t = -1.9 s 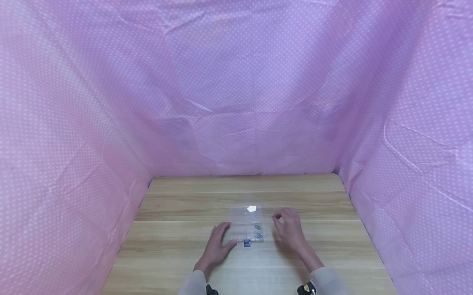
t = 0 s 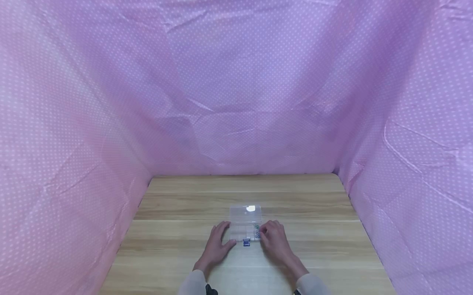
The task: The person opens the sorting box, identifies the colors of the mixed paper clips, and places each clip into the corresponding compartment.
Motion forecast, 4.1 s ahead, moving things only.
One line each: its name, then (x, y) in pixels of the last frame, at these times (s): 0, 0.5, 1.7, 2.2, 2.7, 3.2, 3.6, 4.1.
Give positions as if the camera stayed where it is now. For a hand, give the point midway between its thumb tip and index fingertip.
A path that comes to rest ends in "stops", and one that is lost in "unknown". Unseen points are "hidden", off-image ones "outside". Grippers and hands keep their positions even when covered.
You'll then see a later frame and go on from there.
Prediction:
right hand: (258, 236) (257, 237) (256, 234) (266, 231) (275, 231) (282, 231) (282, 233) (281, 236)

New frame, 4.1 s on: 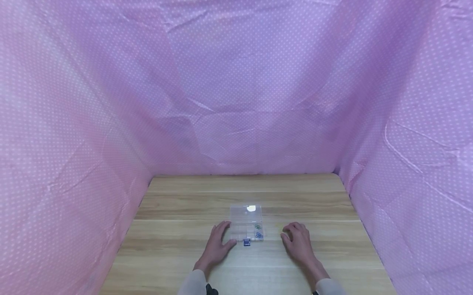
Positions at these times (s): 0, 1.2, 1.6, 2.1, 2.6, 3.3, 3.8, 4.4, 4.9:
yellow paper clip: (282, 232) (281, 232) (281, 231) (281, 227) (279, 222) (268, 221) (261, 222) (254, 223) (251, 225)
right hand: (281, 236) (282, 237) (282, 235) (282, 231) (280, 225) (270, 225) (261, 225) (255, 228) (252, 229)

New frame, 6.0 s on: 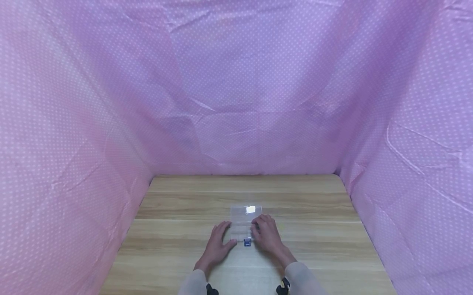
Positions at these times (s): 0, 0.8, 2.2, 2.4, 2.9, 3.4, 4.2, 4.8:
right hand: (250, 229) (249, 227) (268, 228) (274, 229) (284, 230) stops

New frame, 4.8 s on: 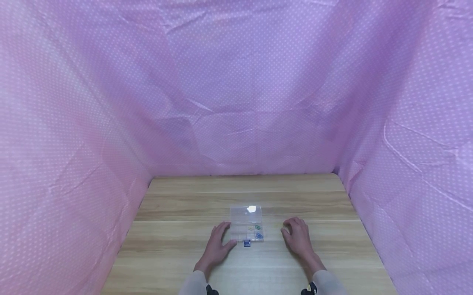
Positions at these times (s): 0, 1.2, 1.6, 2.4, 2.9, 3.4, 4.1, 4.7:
yellow paper clip: (284, 226) (283, 223) (282, 219) (274, 217) (265, 217) (256, 217) (251, 219) (250, 223)
right hand: (282, 230) (283, 227) (283, 222) (274, 221) (264, 222) (255, 221) (250, 224) (248, 226)

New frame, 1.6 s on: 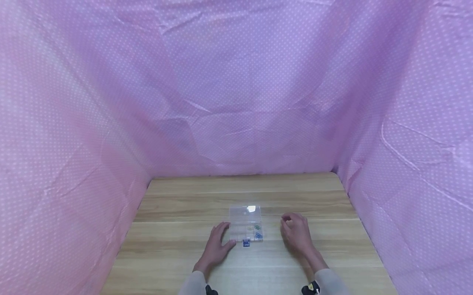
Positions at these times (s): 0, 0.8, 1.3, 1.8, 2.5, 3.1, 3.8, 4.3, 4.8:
yellow paper clip: (281, 219) (273, 217) (264, 217) (255, 217) (250, 219) (249, 223) (248, 226) hidden hidden
right hand: (282, 222) (273, 221) (263, 221) (254, 221) (249, 223) (247, 226) stops

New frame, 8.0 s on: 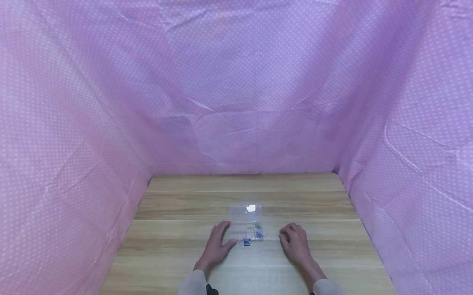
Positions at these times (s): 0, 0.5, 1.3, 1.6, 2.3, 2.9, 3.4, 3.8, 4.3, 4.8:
pale paper clip: (279, 234) (280, 234) (279, 234) (279, 234) (277, 226) (272, 222) (265, 218) (259, 218) (252, 218) (248, 221)
right hand: (279, 238) (279, 239) (279, 238) (279, 238) (277, 231) (273, 225) (265, 223) (258, 222) (252, 222) (248, 225)

